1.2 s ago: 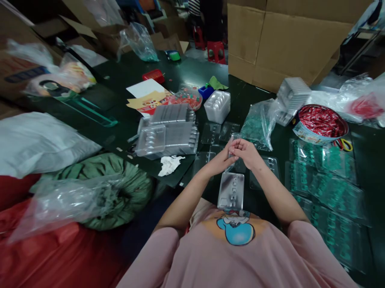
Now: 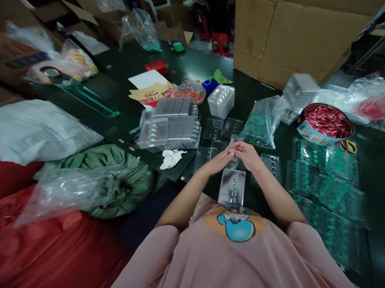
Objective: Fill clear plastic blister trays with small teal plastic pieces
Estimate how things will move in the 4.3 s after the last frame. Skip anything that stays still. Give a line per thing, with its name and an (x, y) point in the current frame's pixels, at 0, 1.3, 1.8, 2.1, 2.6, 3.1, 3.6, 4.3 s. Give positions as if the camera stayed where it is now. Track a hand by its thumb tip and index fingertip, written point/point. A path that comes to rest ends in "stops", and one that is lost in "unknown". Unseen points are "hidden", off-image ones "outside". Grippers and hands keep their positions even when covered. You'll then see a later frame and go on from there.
empty clear blister tray: (233, 155) (210, 159) stops
left hand: (234, 153)/(236, 140) (199, 156)/(203, 148) (228, 172)/(231, 169) (228, 176)/(233, 169) (229, 177)/(230, 167) (236, 167)/(239, 169) (243, 169)/(244, 169) (243, 169)/(245, 169)
right hand: (230, 151)/(232, 148) (227, 143)/(226, 140) (242, 173)/(242, 172) (243, 173)/(242, 174) (249, 174)/(245, 175) (240, 176)/(239, 172) (240, 179)/(240, 176) (240, 178)/(240, 176)

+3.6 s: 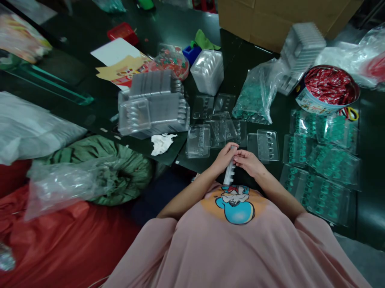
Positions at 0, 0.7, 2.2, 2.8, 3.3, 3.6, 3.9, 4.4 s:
small stack of clear blister trays: (230, 170) (229, 170) (223, 172) (220, 172) (223, 173) stops
empty clear blister tray: hidden hidden (237, 145) (229, 153) (233, 155) stops
left hand: (237, 148)/(238, 148) (237, 148)/(239, 148) (227, 147)/(229, 152) (227, 151)/(227, 132) (230, 147)/(231, 132) (231, 146)/(233, 132) (230, 145)/(233, 132) (236, 148)/(239, 141)
right hand: (233, 158)/(234, 155) (233, 157)/(234, 155) (243, 136)/(245, 133) (223, 149)/(224, 144) (228, 148)/(228, 144) (229, 148)/(228, 143) (228, 146)/(228, 142) (228, 144)/(228, 140)

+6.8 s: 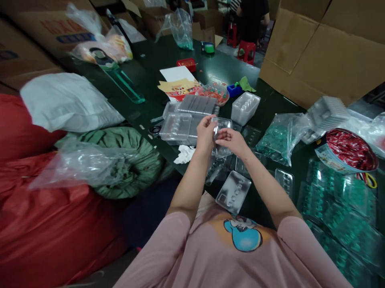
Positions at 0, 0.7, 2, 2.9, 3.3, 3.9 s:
empty clear blister tray: (221, 135) (227, 154) (228, 155) (224, 152) (231, 152) (231, 152)
left hand: (217, 117)/(216, 114) (228, 155)/(227, 135) (230, 153)/(231, 136) (220, 146)/(217, 142) (226, 175)/(225, 164) (254, 204)/(260, 192)
right hand: (217, 140)/(218, 133) (226, 153)/(228, 148) (233, 153)/(235, 148) (239, 134)/(238, 129) (282, 186)/(281, 179) (277, 195)/(286, 186)

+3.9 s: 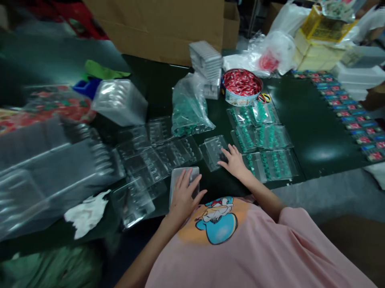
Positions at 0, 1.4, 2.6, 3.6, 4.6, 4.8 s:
batch of teal-filled blister trays: (269, 166) (269, 166) (269, 166) (288, 158) (335, 142) (333, 144)
left hand: (204, 190)/(202, 176) (238, 161)/(236, 151) (189, 189)/(182, 178) (207, 180)/(209, 172) (212, 180)/(216, 171) (213, 181)/(217, 172)
right hand: (220, 163)/(222, 150) (247, 178)/(244, 171) (211, 185)/(205, 177) (266, 167)/(268, 158) (314, 147)/(320, 141) (286, 148)/(292, 139)

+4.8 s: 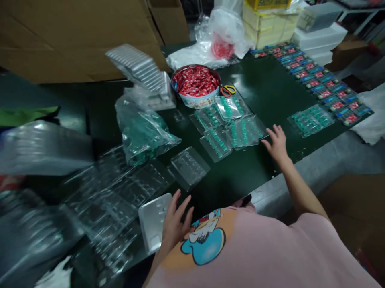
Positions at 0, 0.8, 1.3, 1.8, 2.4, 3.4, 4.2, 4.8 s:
batch of teal-filled blister trays: (233, 137) (235, 137) (246, 133) (261, 122) (275, 104) (279, 99) stops
empty clear blister tray: (191, 166) (191, 166) (191, 166) (191, 166) (191, 166) (191, 166) (225, 149) (198, 159)
empty clear blister tray: (180, 175) (180, 175) (180, 175) (180, 175) (180, 175) (180, 175) (189, 172) (192, 189)
left hand: (190, 208)/(191, 197) (194, 200)/(196, 189) (194, 201)/(196, 190) (197, 200)/(199, 188) (197, 197)/(200, 186) (167, 210)/(166, 200) (195, 192)/(196, 187) (204, 203)/(207, 199)
right hand: (263, 141)/(267, 130) (207, 158)/(204, 147) (227, 156)/(224, 147) (250, 147)/(246, 136) (264, 124)/(261, 115) (230, 151)/(230, 143) (240, 146)/(238, 142) (213, 155)/(209, 149)

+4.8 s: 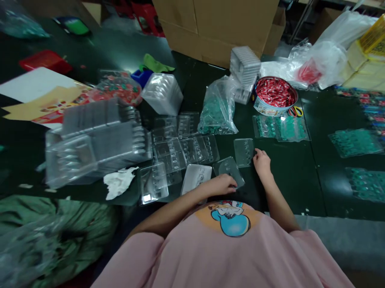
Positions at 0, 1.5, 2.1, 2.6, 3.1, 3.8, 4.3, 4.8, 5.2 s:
clear bag of teal pieces: (218, 108) (218, 108) (218, 108) (216, 108) (218, 108) (231, 90) (216, 96) stops
empty clear blister tray: (229, 172) (233, 171) (232, 181) stops
left hand: (234, 190)/(236, 188) (223, 159)/(227, 158) (218, 164)/(216, 164) (199, 107)/(198, 107) (196, 85)/(204, 97) (205, 68)/(207, 74) (198, 88)/(190, 85) (233, 129)/(236, 126) (245, 140)/(244, 141)
right hand: (257, 156)/(255, 149) (243, 154)/(241, 153) (238, 162)/(235, 162) (227, 104)/(233, 102) unknown

